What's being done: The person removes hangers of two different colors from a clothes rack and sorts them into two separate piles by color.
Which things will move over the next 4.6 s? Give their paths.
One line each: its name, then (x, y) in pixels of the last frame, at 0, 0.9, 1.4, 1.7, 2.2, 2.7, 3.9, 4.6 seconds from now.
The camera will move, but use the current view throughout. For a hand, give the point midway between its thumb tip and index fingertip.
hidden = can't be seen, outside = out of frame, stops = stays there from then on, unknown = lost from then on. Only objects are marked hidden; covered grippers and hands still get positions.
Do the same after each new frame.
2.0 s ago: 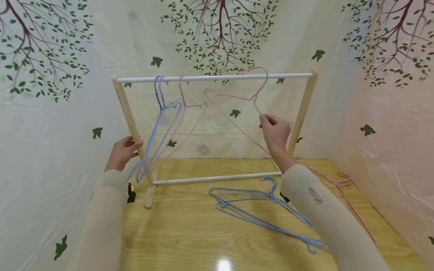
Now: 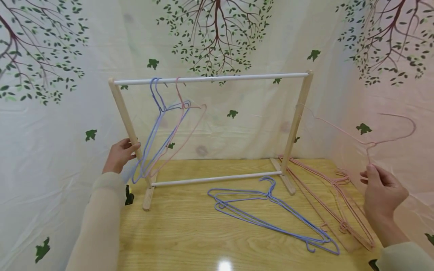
pink wire hanger: (353, 169) (340, 192) (325, 195) (319, 197) stops
right hand: (368, 163) (359, 181) (334, 182) (329, 185) (340, 185) (331, 176) (223, 134) (178, 129)

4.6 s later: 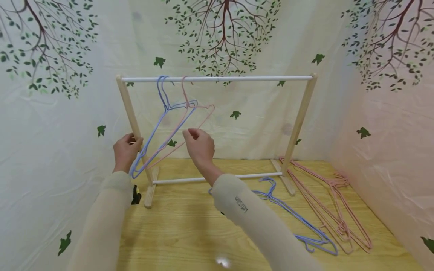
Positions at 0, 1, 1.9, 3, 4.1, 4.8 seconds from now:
pink wire hanger: (185, 125) (185, 126) (200, 125) (224, 112) (271, 123) (303, 141)
right hand: (187, 130) (174, 130) (208, 128) (238, 116) (290, 132) (319, 146)

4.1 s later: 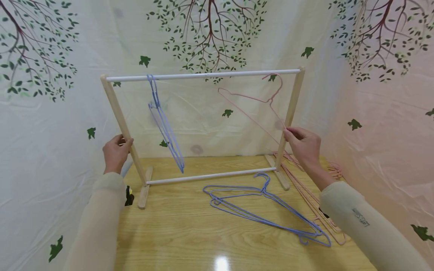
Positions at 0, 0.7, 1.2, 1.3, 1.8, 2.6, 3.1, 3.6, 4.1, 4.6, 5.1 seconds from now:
pink wire hanger: (264, 120) (301, 138) (331, 148) (338, 148) (361, 148) (327, 190) (321, 194) (321, 195) (317, 192) (310, 186) (310, 186)
right hand: (285, 129) (315, 142) (343, 152) (348, 154) (370, 158) (336, 181) (322, 187) (334, 185) (332, 178) (303, 159) (245, 135)

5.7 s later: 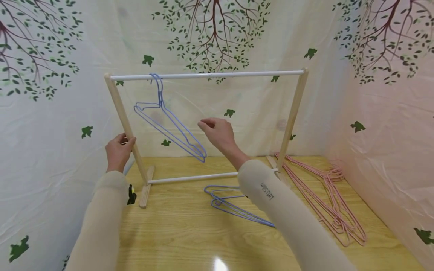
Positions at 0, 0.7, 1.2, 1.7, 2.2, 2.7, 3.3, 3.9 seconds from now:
blue wire hanger: (168, 123) (171, 120) (176, 119) (189, 107) (218, 107) (241, 126) (254, 165) (256, 191)
right hand: (200, 123) (185, 125) (193, 121) (209, 113) (238, 115) (266, 133) (277, 173) (276, 195)

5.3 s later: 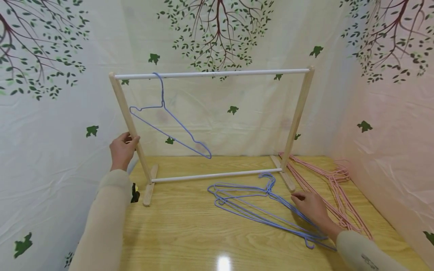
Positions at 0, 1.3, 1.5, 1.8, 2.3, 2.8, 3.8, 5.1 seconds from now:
blue wire hanger: (267, 207) (263, 197) stops
blue notched wire hanger: (167, 123) (167, 123) (167, 123) (167, 123) (172, 123) (172, 123) (193, 110) (253, 140)
right hand: (292, 196) (229, 140) (214, 131) (195, 129) (187, 134) (196, 130) (219, 120) (280, 153)

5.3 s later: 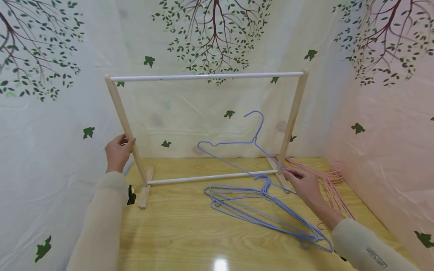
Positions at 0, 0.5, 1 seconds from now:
blue notched wire hanger: (254, 159) (261, 193) (266, 208)
right hand: (283, 171) (289, 198) (295, 208)

